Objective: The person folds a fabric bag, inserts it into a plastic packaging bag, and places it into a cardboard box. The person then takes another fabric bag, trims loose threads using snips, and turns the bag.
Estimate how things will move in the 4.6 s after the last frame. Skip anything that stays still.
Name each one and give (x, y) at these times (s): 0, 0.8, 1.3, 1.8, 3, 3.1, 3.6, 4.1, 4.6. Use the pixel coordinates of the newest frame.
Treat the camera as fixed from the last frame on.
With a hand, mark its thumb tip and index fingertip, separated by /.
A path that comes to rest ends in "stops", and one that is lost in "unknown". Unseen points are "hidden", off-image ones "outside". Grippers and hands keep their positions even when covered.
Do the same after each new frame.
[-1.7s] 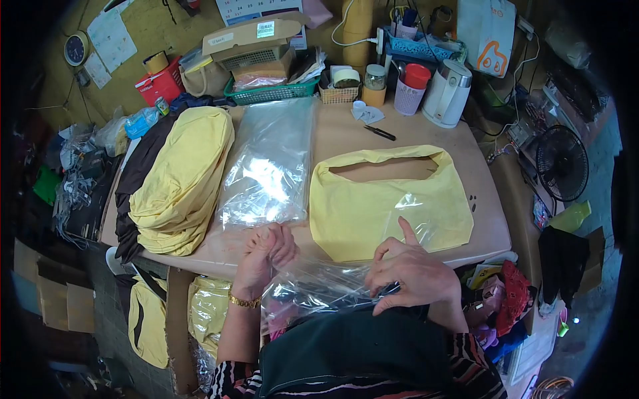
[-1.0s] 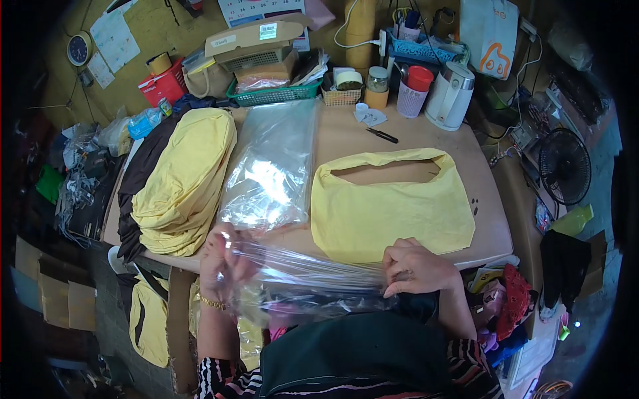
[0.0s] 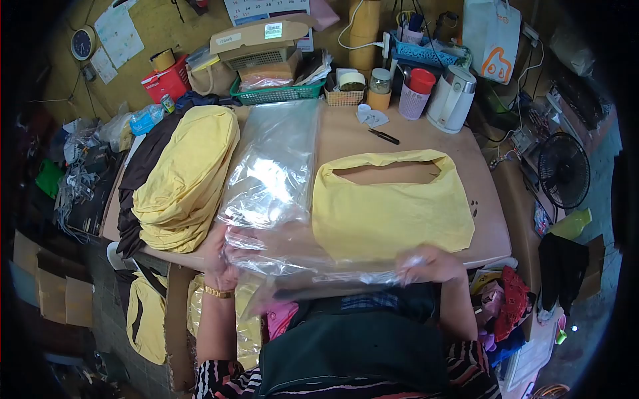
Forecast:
clear plastic packaging bag: (315, 264) (319, 264) (323, 261) (333, 247) (378, 248) (368, 244) (380, 251) (357, 254) (299, 104)
left hand: (229, 224)/(243, 222) (236, 210)/(248, 196) (238, 199)/(254, 201) (252, 210)/(271, 204) (290, 272)/(301, 256) (281, 249)/(277, 244) (292, 273)/(304, 252) (226, 246)/(262, 216) (215, 190)/(234, 172)
right hand: (405, 277)/(402, 276) (406, 281)/(401, 275) (400, 268)/(395, 263) (406, 262)/(397, 252) (480, 221)/(469, 237) (474, 231)/(453, 246) (459, 253)/(446, 239) (450, 277)/(436, 262) (450, 188)/(454, 169)

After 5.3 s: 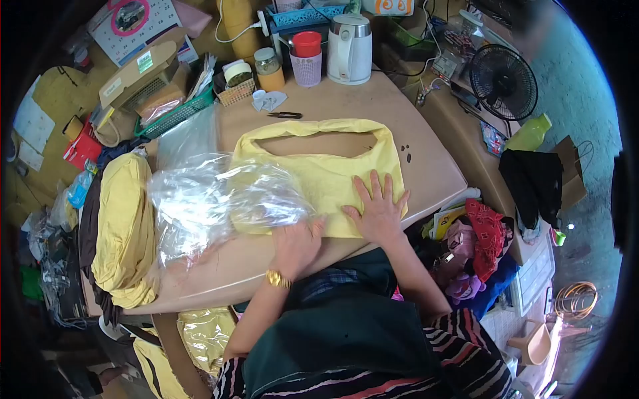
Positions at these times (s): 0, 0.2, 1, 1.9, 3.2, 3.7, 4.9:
yellow fabric shoulder bag: (321, 185) (320, 193) (313, 220) (383, 154) (330, 175) (326, 225) (333, 187)
clear plastic packaging bag: (230, 198) (218, 205) (220, 220) (192, 201) (307, 187) (308, 218) (334, 194)
left hand: (315, 221)/(295, 209) (306, 221)/(288, 220) (284, 308)/(274, 284) (159, 209)/(159, 175) (308, 252)/(303, 257) (254, 254)/(271, 244) (427, 227)/(429, 220)
right hand: (345, 213)/(358, 180) (376, 252)/(367, 215) (281, 207)/(273, 203) (417, 139)/(425, 134) (293, 193)/(286, 171) (288, 241)/(272, 206) (299, 170)/(300, 137)

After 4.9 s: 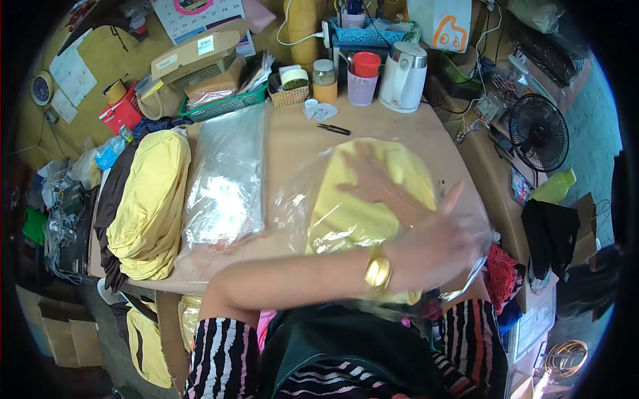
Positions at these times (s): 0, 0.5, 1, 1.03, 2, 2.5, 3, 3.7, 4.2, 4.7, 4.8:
yellow fabric shoulder bag: (369, 207) (381, 213) (382, 200) (382, 198) (378, 229) (359, 228) (355, 222) (351, 222) (361, 218) (268, 217) (267, 221)
clear plastic packaging bag: (374, 214) (384, 215) (384, 208) (384, 206) (378, 235) (363, 232) (359, 227) (354, 229) (364, 227) (284, 216) (277, 218)
left hand: (456, 259)/(457, 254) (297, 210)/(313, 209) (325, 247)/(303, 222) (321, 249)/(301, 225) (299, 262)/(284, 241) (302, 256)/(286, 235) (289, 246)/(281, 234) (277, 221)/(287, 220) (302, 219)/(305, 217) (240, 275)/(241, 266) (232, 288)/(235, 277)
right hand: (342, 185)/(347, 154) (337, 212)/(338, 179) (330, 180)/(342, 153) (331, 178)/(344, 152) (308, 257)/(301, 223) (354, 193)/(366, 162) (343, 183)/(357, 152) (335, 176)/(354, 146) (364, 285)/(364, 262) (399, 204)/(394, 201) (388, 241)/(384, 223)

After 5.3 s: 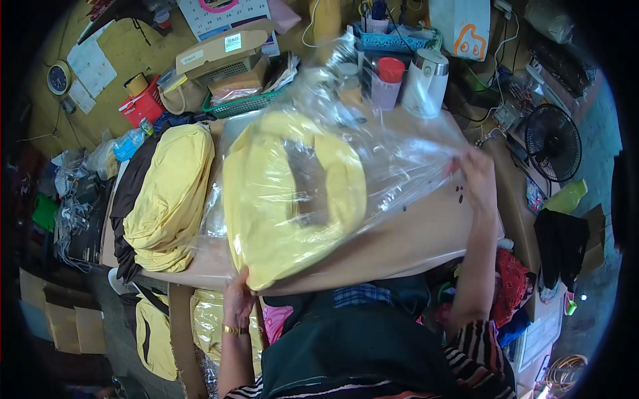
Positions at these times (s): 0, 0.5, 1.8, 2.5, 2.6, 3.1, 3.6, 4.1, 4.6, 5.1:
yellow fabric shoulder bag: (285, 204) (293, 221) (299, 226) (300, 224) (298, 221) (296, 224) (301, 230) stops
clear plastic packaging bag: (329, 180) (335, 219) (350, 231) (348, 217) (345, 212) (338, 216) (349, 226) (356, 225) (372, 219) (371, 219)
left hand: (244, 261)/(248, 261) (260, 281)/(260, 287) (466, 228)/(478, 198) (278, 150)/(262, 150) (274, 151)/(259, 155) (258, 153)/(254, 154) (293, 171)/(283, 157) stops
right hand: (457, 157)/(448, 155) (395, 211)/(394, 188) (329, 209)/(323, 197) (289, 197)/(295, 178) (291, 190)/(290, 170) (286, 192)/(287, 162) (352, 179)/(356, 165) (387, 177)/(369, 181) (454, 194)/(432, 196) (491, 238)/(492, 233)

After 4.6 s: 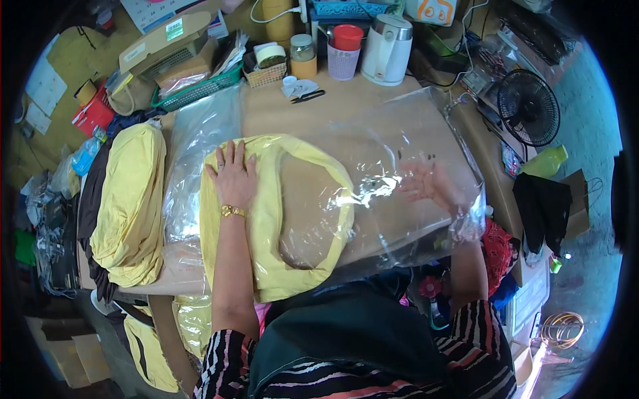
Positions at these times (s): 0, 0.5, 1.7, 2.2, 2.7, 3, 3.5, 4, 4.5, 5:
yellow fabric shoulder bag: (268, 217) (267, 214) (279, 214) (366, 173) (217, 233) (214, 257) (222, 261) (225, 262) (215, 268) (220, 269)
clear plastic packaging bag: (339, 199) (338, 199) (313, 197) (376, 108) (257, 214) (244, 249) (241, 243) (230, 241) (231, 243) (243, 240)
left hand: (252, 158)/(239, 143) (252, 157)/(235, 143) outside (288, 206)/(301, 198) (160, 259)/(140, 236) (297, 202)/(280, 156) (161, 190)/(152, 172) (128, 186)/(123, 175) (97, 192)/(89, 187) (108, 220)/(107, 211)
right hand: (428, 164)/(403, 168) (471, 208)/(471, 202) (405, 86)/(411, 73) unknown

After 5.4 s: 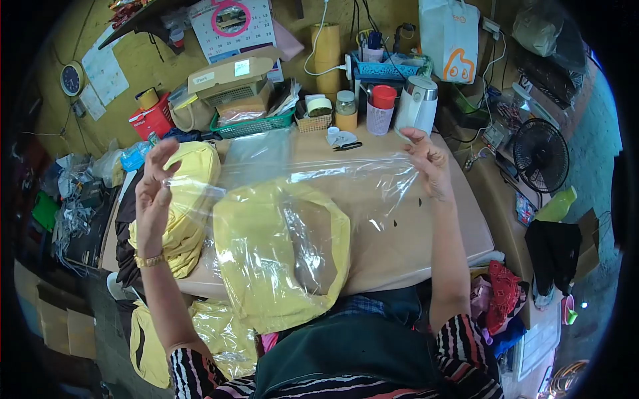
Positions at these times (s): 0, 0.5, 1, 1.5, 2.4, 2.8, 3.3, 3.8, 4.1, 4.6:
clear plastic packaging bag: (292, 234) (288, 255) (283, 252) (278, 254) stops
left hand: (169, 180)/(170, 182) (325, 194)/(306, 135) (316, 228)/(325, 227) (315, 220)/(323, 208) (321, 217)/(320, 218) (308, 233)/(299, 238) (332, 231)/(322, 210) (323, 226)/(323, 216) (328, 233)/(327, 224) (326, 236)/(326, 221)
right hand: (405, 162)/(410, 159) (305, 190)/(307, 184) (330, 194)/(328, 182) (318, 198)/(312, 198) (325, 188)/(315, 181) (339, 210)/(339, 193) (336, 209)/(328, 209) (342, 227)/(344, 223) (336, 221)/(337, 216) (349, 230)/(343, 228)

